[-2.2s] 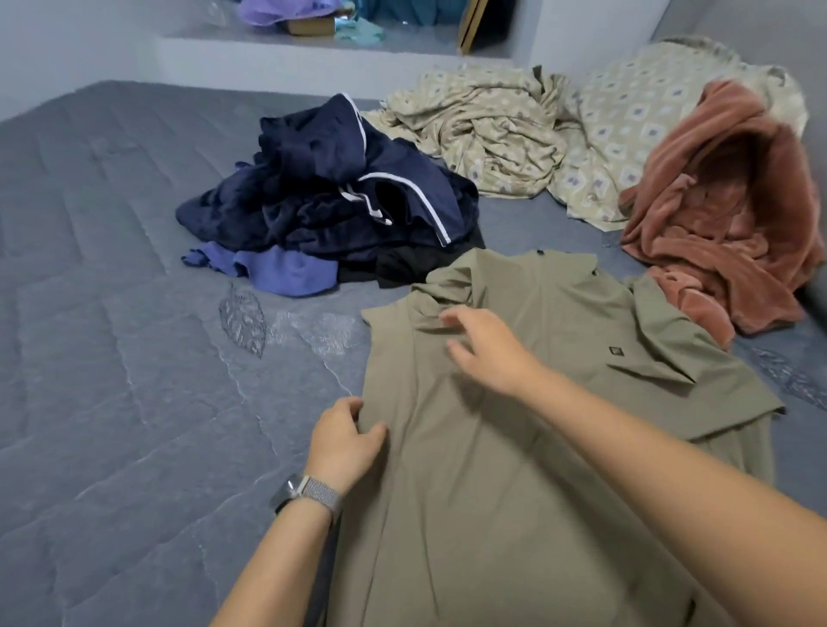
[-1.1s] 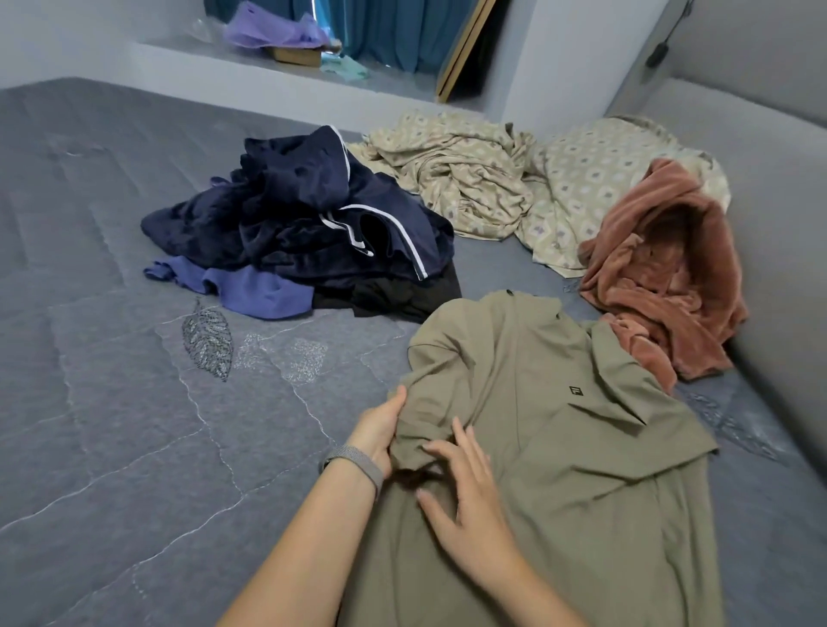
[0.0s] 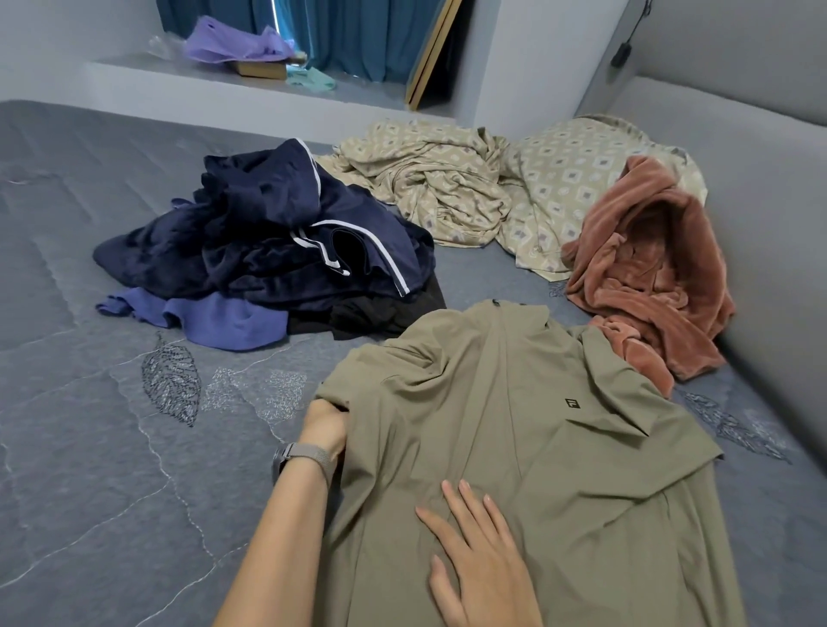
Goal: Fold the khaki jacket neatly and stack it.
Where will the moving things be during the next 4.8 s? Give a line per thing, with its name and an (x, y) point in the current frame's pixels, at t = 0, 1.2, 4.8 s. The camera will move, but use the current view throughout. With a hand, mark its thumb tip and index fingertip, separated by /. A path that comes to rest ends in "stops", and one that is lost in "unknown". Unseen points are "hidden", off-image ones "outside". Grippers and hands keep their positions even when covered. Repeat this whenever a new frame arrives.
left hand: (364, 407)/(358, 401) (350, 390)/(336, 409) unknown

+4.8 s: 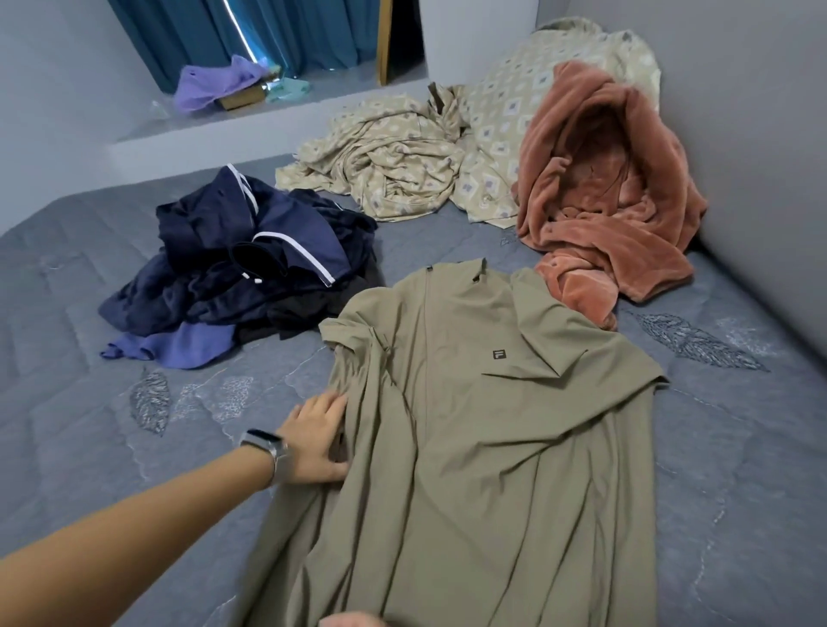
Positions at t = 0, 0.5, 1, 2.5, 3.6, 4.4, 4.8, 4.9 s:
khaki jacket: hidden (451, 480) hidden (427, 529) (432, 532) (456, 517) (448, 504) (457, 499)

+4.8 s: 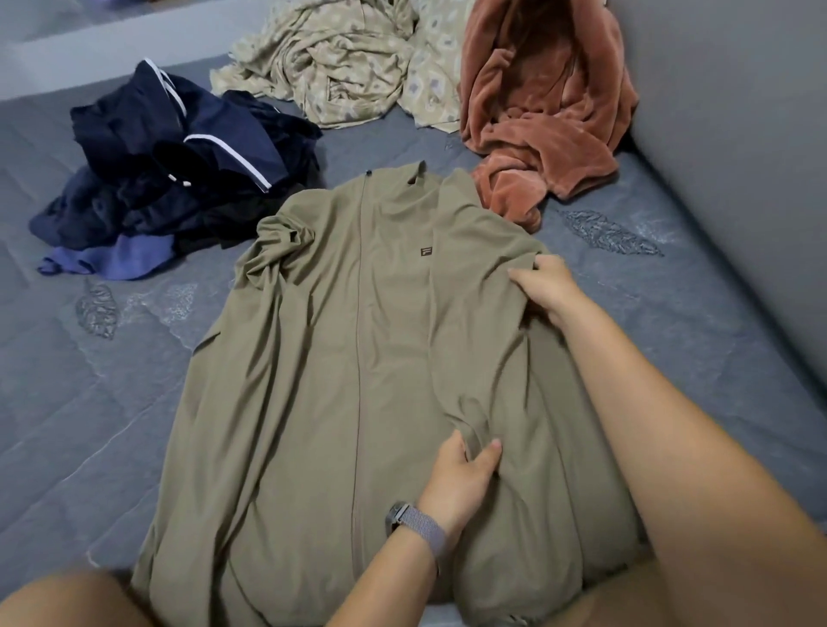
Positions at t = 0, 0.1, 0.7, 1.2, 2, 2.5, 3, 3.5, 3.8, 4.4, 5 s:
khaki jacket: (381, 381) (389, 377) (397, 364) (385, 335) (387, 313) (364, 292) (376, 344) (378, 363) (391, 357) (371, 349) (347, 407)
left hand: (496, 439)/(497, 428) (501, 438)/(507, 429) (342, 247)/(330, 227) (339, 173)/(330, 195) (330, 137)/(357, 169) (303, 143)/(318, 128) (315, 301)/(360, 279) (258, 255)/(248, 241) (307, 254)/(300, 257) (335, 287)/(346, 260) (300, 526)/(305, 464)
right hand: (505, 271)/(504, 267) (536, 236)/(534, 229) (440, 221)/(441, 193) (395, 174)/(410, 210) (390, 132)/(400, 169) (394, 129)/(363, 75) (409, 286)/(370, 244) (460, 230)/(472, 217) (422, 234)/(460, 220) (427, 255)/(431, 217) (525, 437)/(588, 428)

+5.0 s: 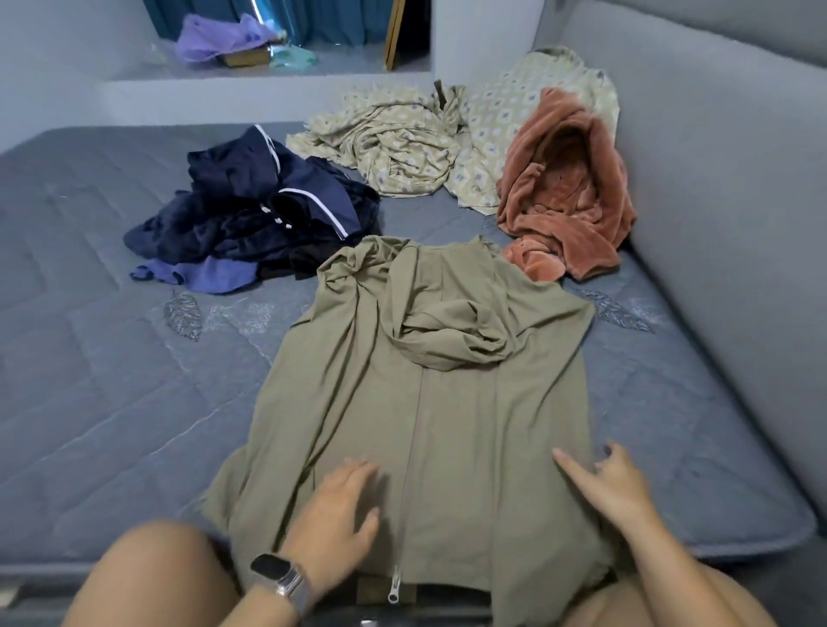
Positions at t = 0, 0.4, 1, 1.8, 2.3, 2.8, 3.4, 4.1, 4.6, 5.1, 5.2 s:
khaki jacket: (420, 414) (413, 424) (331, 405) (336, 390) (330, 371) (311, 366) (324, 380) (310, 386) (323, 401) (333, 427) (335, 435)
left hand: (382, 501)/(379, 458) (416, 540)/(413, 493) (277, 442)/(300, 449) (287, 457)/(267, 446) (244, 466)/(259, 450) (292, 426)/(276, 399) (261, 444)/(259, 437) (264, 442)/(242, 442) (303, 499)/(299, 486) (307, 562)/(321, 517) (314, 581)/(327, 534)
right hand: (550, 459)/(597, 460) (529, 485)/(545, 458) (269, 474)/(272, 442) (433, 323)/(452, 325) (299, 246)/(319, 244) (298, 412)/(317, 385) (300, 313)/(300, 318) (325, 405)/(331, 366) (349, 506)/(377, 500) (399, 533)/(400, 522) (406, 555)/(408, 535)

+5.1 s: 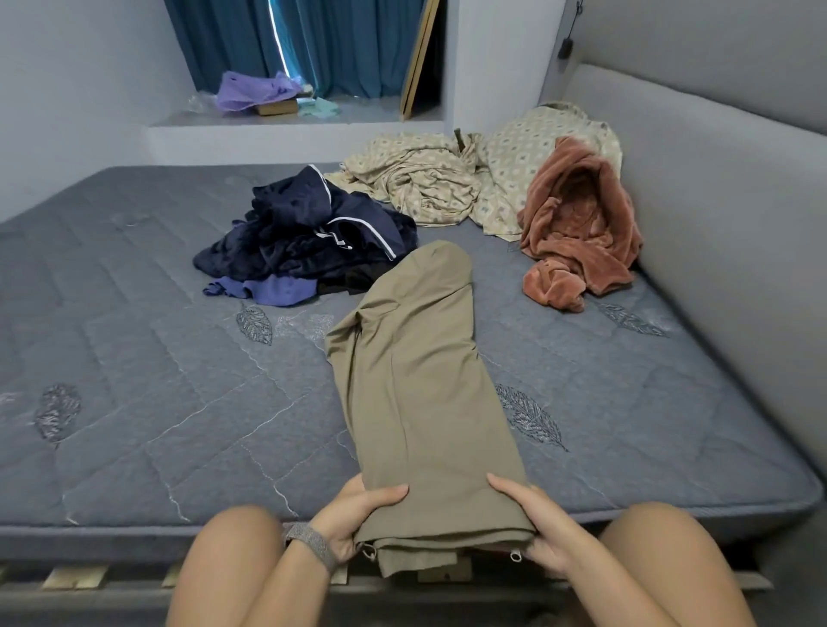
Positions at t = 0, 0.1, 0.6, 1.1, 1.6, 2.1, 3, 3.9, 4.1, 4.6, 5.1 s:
khaki jacket: (420, 401) (422, 407) (429, 421) (430, 436) (433, 453) (421, 311) (416, 347) (417, 352) (418, 355) (418, 352) (422, 365)
left hand: (417, 499)/(408, 480) (424, 514)/(415, 493) (423, 534)/(413, 508) (419, 550)/(409, 527) (405, 550)/(401, 522) (348, 227)/(367, 247) (357, 349)/(349, 366) (408, 379)/(398, 356) (399, 399)/(385, 388) (379, 409)/(333, 393) (379, 408)/(372, 432)
right hand: (481, 487)/(474, 484) (489, 503)/(481, 496) (506, 502)/(492, 490) (519, 515)/(505, 503) (543, 505)/(529, 490) (499, 222)/(472, 238) (469, 335)/(493, 342) (438, 373)/(457, 347) (464, 389)/(485, 370) (483, 379)/(480, 387) (481, 395)/(485, 399)

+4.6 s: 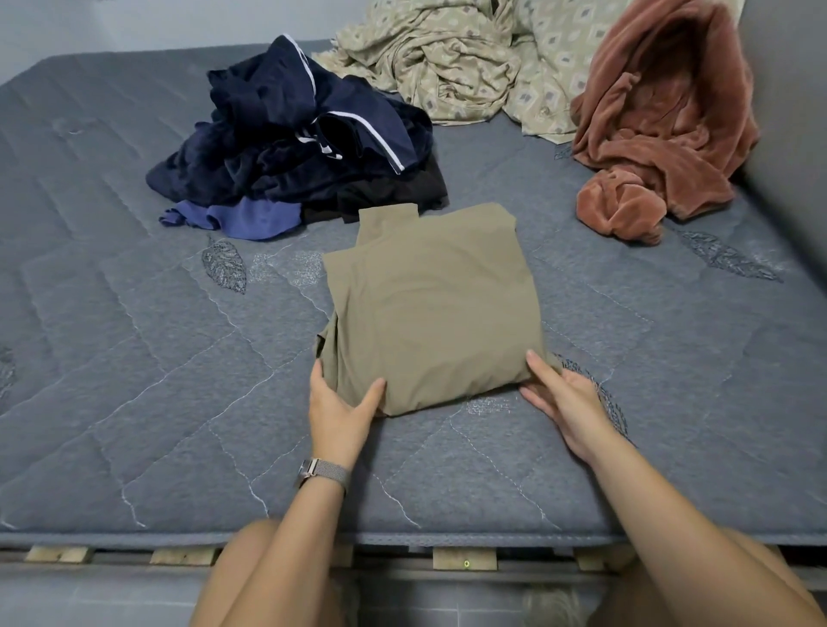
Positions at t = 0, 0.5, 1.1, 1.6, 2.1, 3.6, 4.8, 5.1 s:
khaki jacket: (433, 310) (439, 326) (470, 431) (475, 422) (468, 406) (484, 393) (500, 186) (479, 438)
left hand: (382, 384)/(323, 361) (381, 386)/(374, 413) (369, 446)/(338, 435) (370, 330)/(372, 338) (366, 322)/(364, 340) (424, 377)/(430, 361) (415, 237)/(413, 219) (429, 432)/(411, 424)
right hand: (528, 358)/(517, 354) (519, 367)/(522, 367) (557, 459)/(596, 431) (537, 317)/(544, 335) (556, 316)/(554, 333) (542, 355)/(539, 347) (584, 234)/(570, 224) (556, 430)/(539, 410)

